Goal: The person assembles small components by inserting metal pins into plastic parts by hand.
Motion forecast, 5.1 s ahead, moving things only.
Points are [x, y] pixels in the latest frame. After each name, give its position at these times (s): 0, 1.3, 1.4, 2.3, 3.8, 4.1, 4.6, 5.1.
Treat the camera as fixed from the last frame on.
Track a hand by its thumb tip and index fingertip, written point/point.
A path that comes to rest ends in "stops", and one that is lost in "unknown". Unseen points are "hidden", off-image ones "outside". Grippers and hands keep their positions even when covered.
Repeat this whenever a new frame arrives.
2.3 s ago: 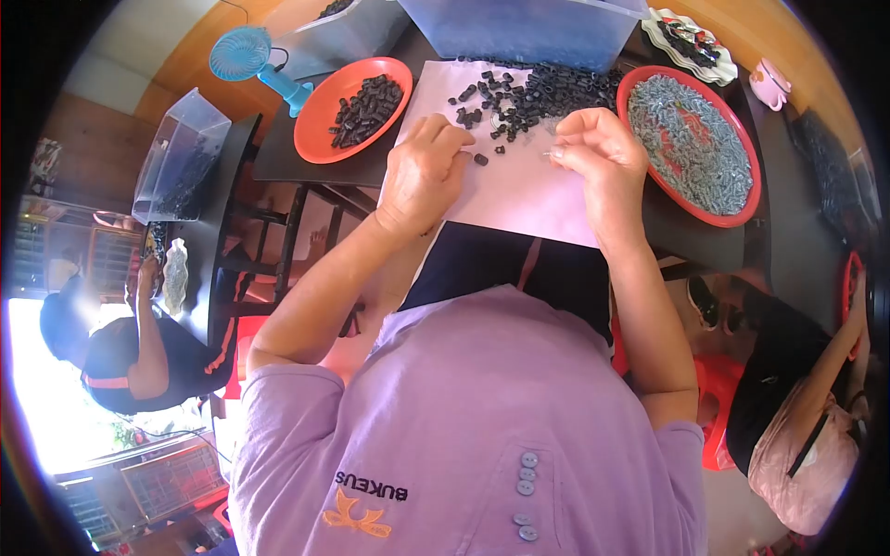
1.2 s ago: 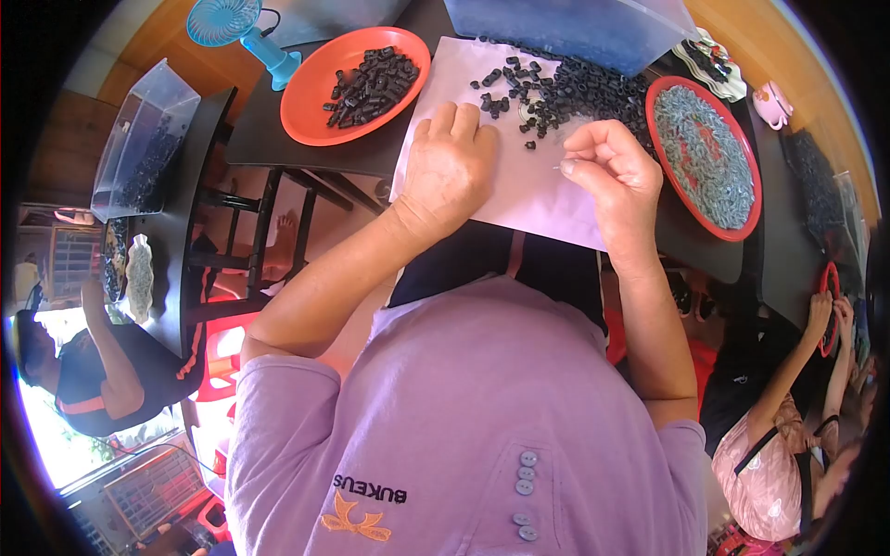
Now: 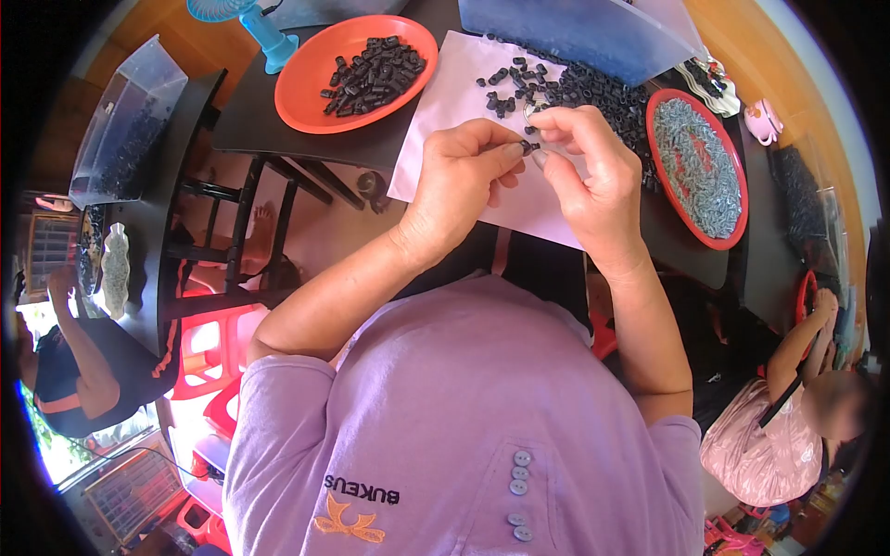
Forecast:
small black plastic part: [526, 146] [491, 106] [493, 108] [496, 75] [531, 133] stops
left hand: [517, 149]/[524, 150] [484, 113]/[495, 114] [486, 111]/[496, 114] [489, 79]/[506, 83] [522, 137]/[528, 137] stops
right hand: [553, 150]/[544, 129] [538, 156]/[535, 152] [533, 158]/[530, 154] [490, 143]/[485, 123] [543, 123]/[533, 110] [543, 122]/[534, 111] [549, 128]/[529, 118] [555, 131]/[532, 120]

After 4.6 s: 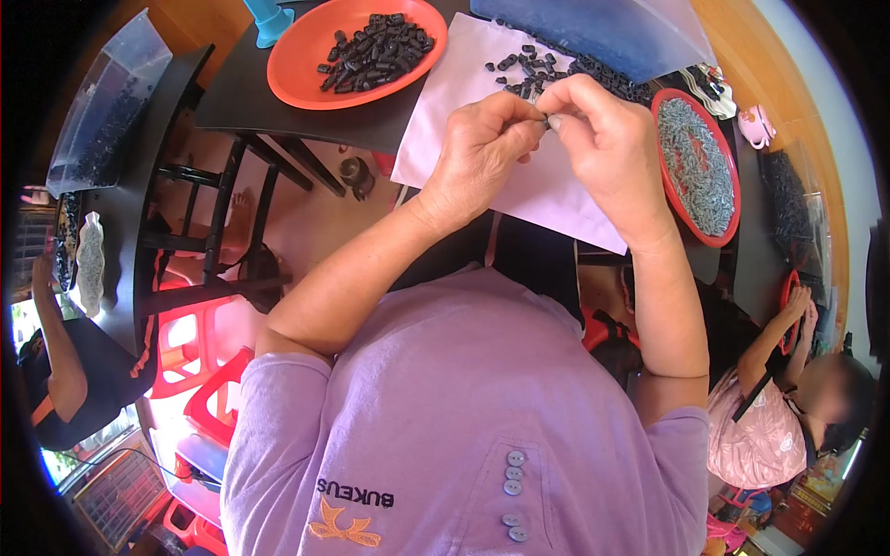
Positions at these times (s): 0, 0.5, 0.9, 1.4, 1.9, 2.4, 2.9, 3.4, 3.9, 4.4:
small black plastic part: [547, 124] [548, 125] [546, 129] [552, 130] hidden hidden hidden hidden [551, 140] [553, 143]
left hand: [537, 125]/[541, 128] [538, 129]/[540, 129] [541, 129]/[544, 130] [540, 129]/[542, 135] [533, 131]/[538, 134] [534, 141]/[547, 138] [549, 140]/[554, 138] [544, 143]/[553, 138] [543, 141]/[549, 142] [545, 143]/[548, 151]
right hand: [570, 118]/[552, 106] [575, 122]/[555, 109] [570, 127]/[559, 118] [548, 133]/[564, 124] [534, 137]/[535, 120] [541, 143]/[545, 135] [564, 145]/[562, 128] [557, 142]/[550, 136] [580, 137]/[567, 124] [569, 157]/[571, 143]

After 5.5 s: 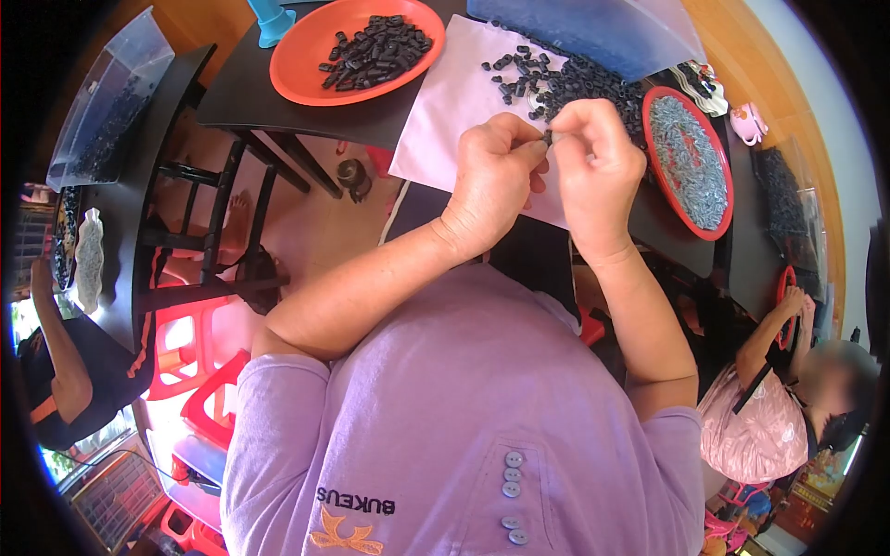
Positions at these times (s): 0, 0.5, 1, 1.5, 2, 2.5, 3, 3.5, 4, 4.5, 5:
small black plastic part: [548, 138] [548, 146] [549, 145] [550, 145] [551, 145] hidden hidden hidden hidden [485, 76] hidden
left hand: [542, 144]/[542, 152] [541, 146]/[541, 154] [539, 142]/[544, 150] [533, 147]/[542, 148] [543, 146]/[545, 151] [525, 144]/[537, 141] [498, 136]/[512, 127] [485, 121]/[509, 127] [488, 123]/[506, 130] [476, 75]/[481, 81] [487, 59]/[489, 50]
right hand: [566, 137]/[561, 125] [563, 142]/[558, 134] [542, 158]/[542, 147] [542, 163]/[535, 138] [575, 143]/[564, 127] [531, 153]/[540, 129] [517, 186]/[545, 152] [529, 168]/[546, 155] [533, 166]/[550, 153] [571, 137]/[578, 111] [588, 126]/[586, 114]

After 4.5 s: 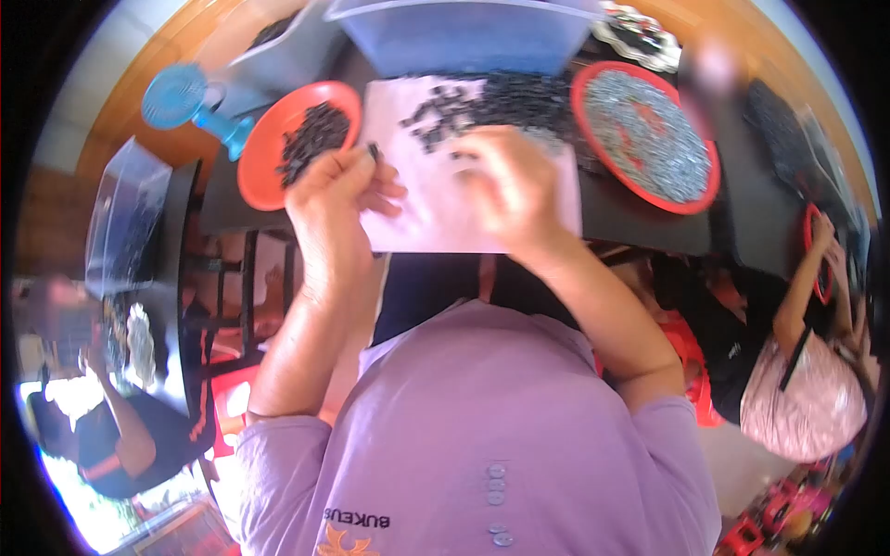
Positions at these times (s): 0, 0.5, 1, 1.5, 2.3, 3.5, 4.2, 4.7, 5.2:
small black plastic part: hidden hidden hidden [418, 182] hidden hidden [420, 177] [445, 182] [443, 191]
small metal pin: hidden [480, 147] [513, 156] [501, 164] [528, 154] [509, 174] [465, 164] [448, 179] [447, 194]
left hand: [361, 156]/[373, 156] [377, 130]/[374, 123] [434, 144]/[432, 138] [413, 176]/[411, 162] [482, 160]/[483, 148] [499, 178]/[501, 178] [425, 184]/[409, 176] [439, 190]/[440, 189] [433, 189]/[445, 189]
right hand: [475, 171]/[463, 147] [496, 149]/[486, 140] [525, 156]/[520, 149] [512, 160]/[506, 155] [542, 155]/[535, 146] [521, 178]/[513, 165] [472, 168]/[472, 157] [455, 179]/[451, 175] [453, 196]/[443, 181]

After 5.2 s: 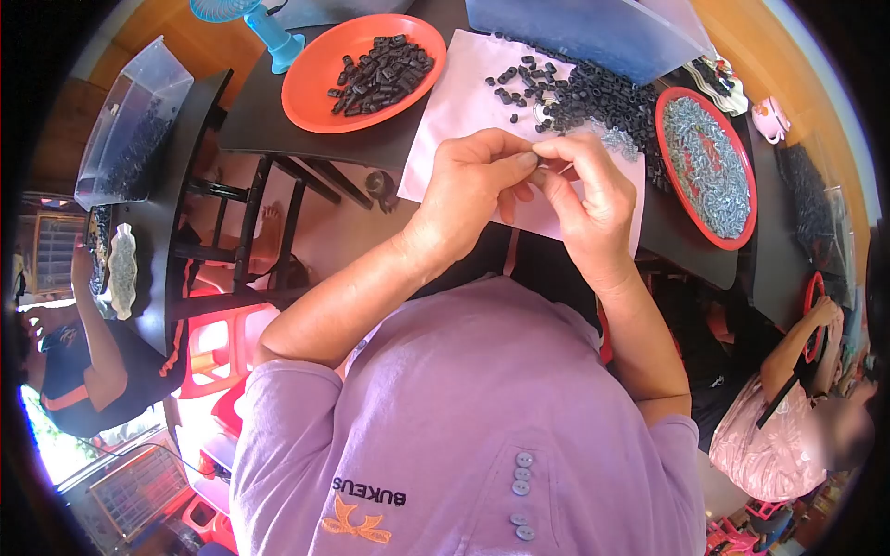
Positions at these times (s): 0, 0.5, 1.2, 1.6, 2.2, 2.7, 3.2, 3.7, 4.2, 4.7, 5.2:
small black plastic part: [538, 161] [495, 133] [519, 99] [535, 124] [532, 131] [540, 142] [543, 146] [546, 147] stops
left hand: [531, 156]/[538, 160] [485, 133]/[497, 136] [507, 102]/[526, 106] [528, 126]/[537, 128] [526, 133]/[536, 133] [535, 144]/[540, 141] [539, 146]/[544, 146] stops
right hand: [546, 169]/[547, 152] [521, 117]/[516, 111] [499, 180]/[496, 165] [562, 121]/[555, 118] [547, 116]/[538, 119] [555, 126]/[551, 131] [555, 130]/[551, 126] [565, 131]/[548, 109] [574, 134]/[556, 115] [572, 135]/[556, 119] [570, 146]/[552, 131]

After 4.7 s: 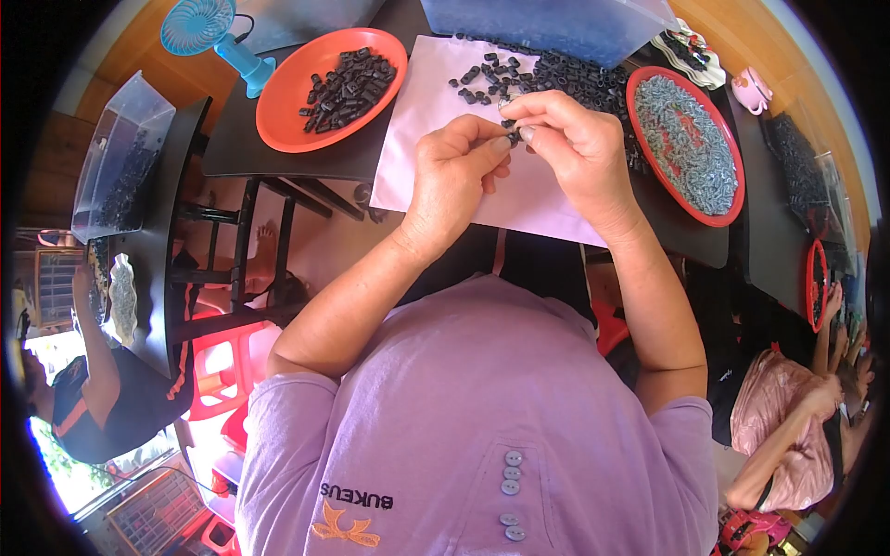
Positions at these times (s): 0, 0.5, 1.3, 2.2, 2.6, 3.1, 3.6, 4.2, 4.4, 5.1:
small metal pin: hidden hidden hidden hidden [551, 113] [580, 140] [598, 154] [623, 151] [611, 156] [599, 144]
small black plastic part: hidden hidden hidden [528, 131] [528, 131] hidden hidden hidden [595, 163] hidden
right hand: [532, 126]/[513, 112] [530, 137]/[507, 125] [486, 159]/[483, 132] [584, 137]/[586, 129] [571, 133]/[561, 115] [599, 158]/[593, 143] [613, 159]/[609, 149] [631, 162]/[631, 150] [619, 162]/[617, 147] [603, 151]/[604, 141]

